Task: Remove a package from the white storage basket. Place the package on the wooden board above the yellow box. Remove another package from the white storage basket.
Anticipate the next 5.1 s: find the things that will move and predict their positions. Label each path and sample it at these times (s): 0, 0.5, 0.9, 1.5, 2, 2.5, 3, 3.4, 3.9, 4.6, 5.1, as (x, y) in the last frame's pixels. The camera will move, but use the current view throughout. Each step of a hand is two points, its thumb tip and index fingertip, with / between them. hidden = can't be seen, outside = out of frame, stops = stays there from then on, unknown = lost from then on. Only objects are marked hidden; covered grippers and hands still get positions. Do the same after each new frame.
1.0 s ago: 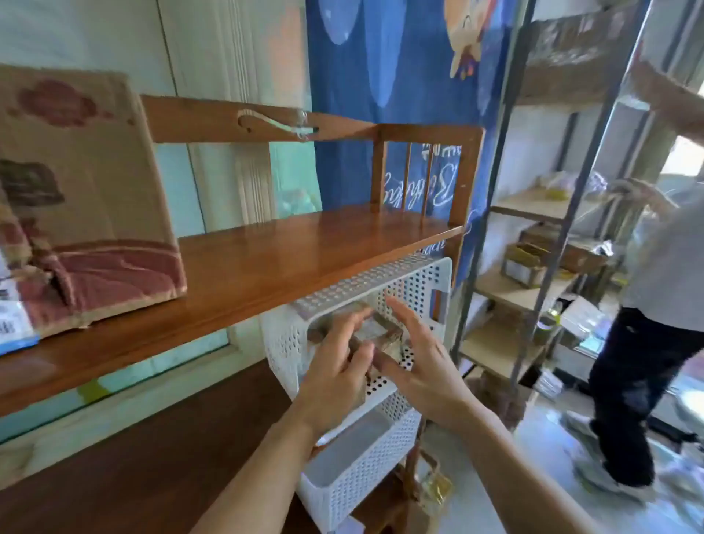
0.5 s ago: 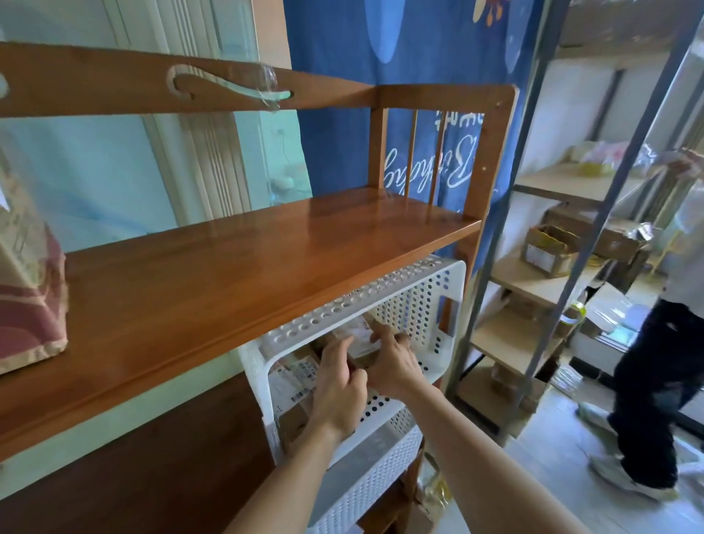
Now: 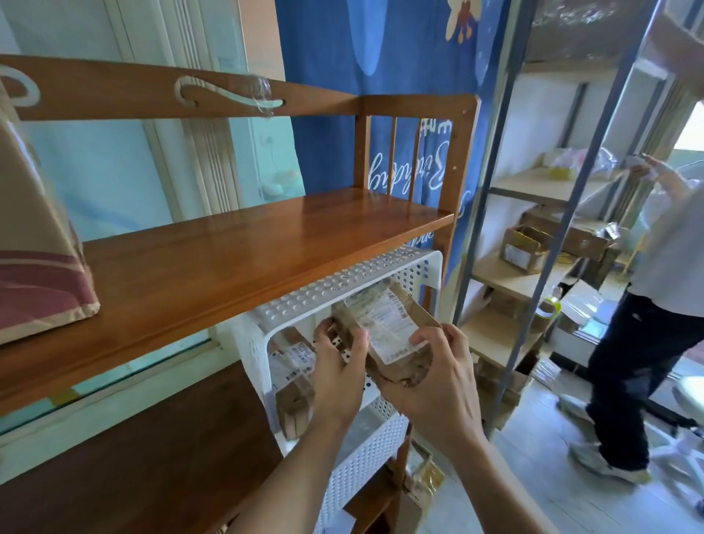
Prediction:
tape-wrapped brown cardboard package: (385, 329) outside hidden hidden hidden hidden hidden hidden hidden hidden hidden
left hand: (366, 326)/(342, 323) outside unknown
right hand: (372, 380)/(409, 340) outside unknown

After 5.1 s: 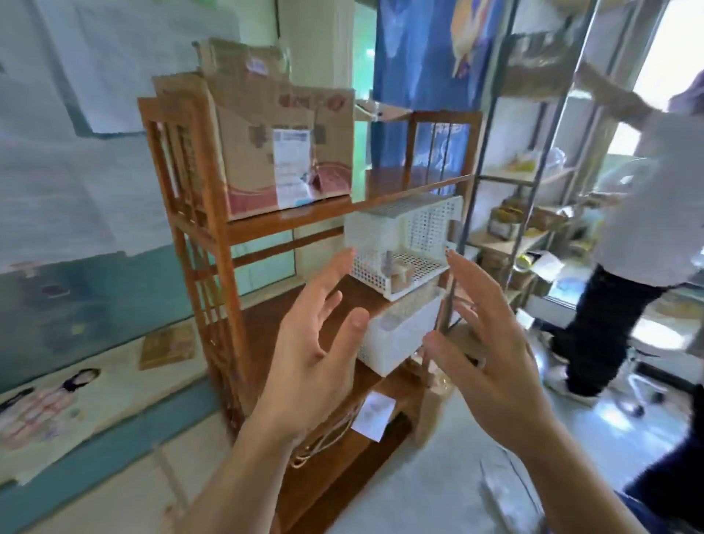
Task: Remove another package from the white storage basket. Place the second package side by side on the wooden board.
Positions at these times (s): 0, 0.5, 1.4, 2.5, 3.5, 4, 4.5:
oblong cardboard package with red-printed tape: (397, 273) (397, 273) (450, 241) outside hidden hidden hidden
left hand: (367, 303)/(355, 251) (411, 240)/(409, 222) (435, 241)/(422, 219) outside unknown
right hand: (429, 332)/(447, 255) (415, 253)/(423, 234) (452, 268)/(472, 239) outside unknown

